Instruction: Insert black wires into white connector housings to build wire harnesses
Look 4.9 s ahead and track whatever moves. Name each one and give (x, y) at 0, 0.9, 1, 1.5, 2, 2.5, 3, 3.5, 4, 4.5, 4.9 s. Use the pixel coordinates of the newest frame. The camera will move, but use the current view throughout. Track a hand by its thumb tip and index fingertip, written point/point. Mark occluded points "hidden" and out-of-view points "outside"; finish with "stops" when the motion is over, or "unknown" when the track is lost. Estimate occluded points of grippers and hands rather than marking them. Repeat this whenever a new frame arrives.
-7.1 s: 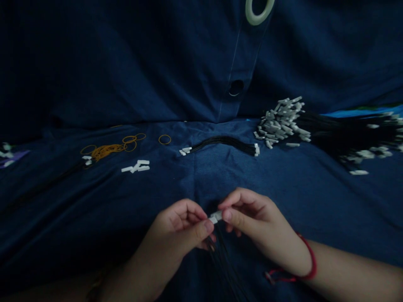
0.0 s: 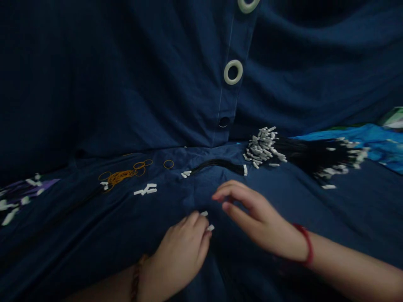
black wire harness with white connectors: (208, 227) (210, 223) (211, 222) (211, 228) (211, 226) (207, 222) (204, 215) (212, 231) (211, 226) (211, 230) (207, 222)
left hand: (206, 231)/(210, 233) (212, 228)/(211, 229) (211, 227)/(211, 228) (211, 227)/(213, 231) (211, 227)/(212, 229) (206, 223)/(208, 227) (205, 220)/(208, 225) (214, 231)/(216, 232) (212, 231)/(209, 227) (214, 231)/(214, 225) (209, 226)/(209, 216)
right hand: (219, 205)/(208, 197) (217, 218)/(209, 218) (217, 218)/(210, 218) (218, 222)/(214, 227) (216, 217)/(215, 222) (211, 234)/(212, 240) (251, 190)/(252, 190) (211, 223)/(211, 227) (217, 214)/(219, 222) (215, 223)/(218, 231) (228, 189)/(222, 197)

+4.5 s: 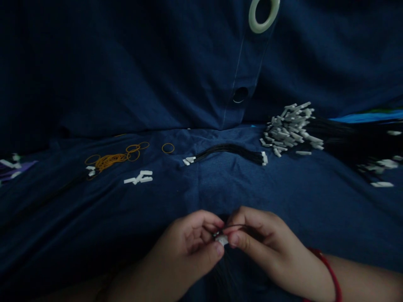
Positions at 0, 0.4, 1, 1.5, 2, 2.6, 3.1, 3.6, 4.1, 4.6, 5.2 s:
black wire harness with white connectors: (222, 242) (218, 233) (211, 227) (211, 224) (211, 225) (213, 226) (211, 225) (210, 224) (213, 226) stops
left hand: (226, 244)/(225, 233) (220, 237)/(219, 220) (209, 228)/(212, 217) (211, 226)/(214, 215) (211, 230)/(214, 218) (212, 227)/(215, 216) (209, 226)/(212, 216) (208, 223)/(212, 215) (210, 229)/(215, 219) (214, 225)/(218, 215) (214, 229)/(219, 219)
right hand: (228, 234)/(231, 243) (254, 186)/(242, 197) (227, 217)/(219, 218) (232, 232)/(235, 248) (235, 237)/(243, 257) (233, 237)/(244, 259) (239, 221)/(244, 239) (256, 211)/(263, 226) (243, 232)/(246, 250) (242, 236)/(247, 255) (238, 238)/(239, 246)

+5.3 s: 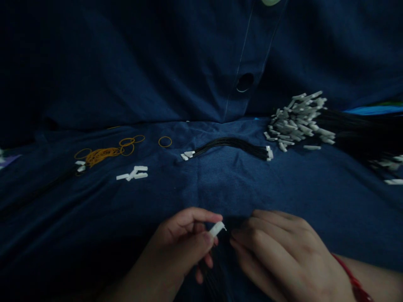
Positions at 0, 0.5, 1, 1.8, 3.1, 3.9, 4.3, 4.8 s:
black wire harness with white connectors: (215, 231) (215, 229) (219, 234) (208, 220) (212, 229) (213, 229) (214, 230) (213, 234)
left hand: (215, 231)/(221, 221) (213, 231)/(220, 219) (220, 236)/(224, 226) (208, 221)/(214, 210) (213, 229)/(217, 214) (215, 232)/(219, 214) (214, 231)/(220, 217) (212, 232)/(218, 218)
right hand: (242, 243)/(242, 254) (245, 239)/(249, 256) (241, 240)/(239, 252) (268, 227)/(251, 221) (233, 274)/(218, 285) (229, 276)/(219, 283) (224, 275)/(225, 283) (336, 270)/(328, 296)

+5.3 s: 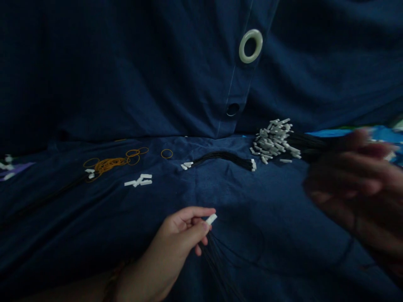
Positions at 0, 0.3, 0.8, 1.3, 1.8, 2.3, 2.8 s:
black wire harness with white connectors: (210, 221) (212, 227) (216, 233) (217, 233) (218, 237) (214, 230) (206, 218)
left hand: (212, 221)/(215, 213) (212, 226)/(215, 218) (218, 234)/(221, 227) (218, 233)/(221, 225) (221, 238)/(227, 231) (215, 231)/(219, 223) (207, 218)/(210, 210)
right hand: (344, 147)/(288, 160) (224, 235)/(230, 248) (223, 235)/(231, 254) (226, 240)/(239, 255) (225, 238)/(237, 255) (228, 237)/(228, 236) (256, 247)/(248, 238)

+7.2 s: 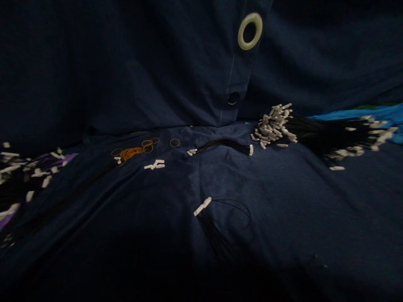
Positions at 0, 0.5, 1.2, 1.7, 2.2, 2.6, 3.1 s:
black wire harness with white connectors: (205, 211) (205, 211) (205, 206) (213, 199) (214, 205) (214, 204) (211, 202)

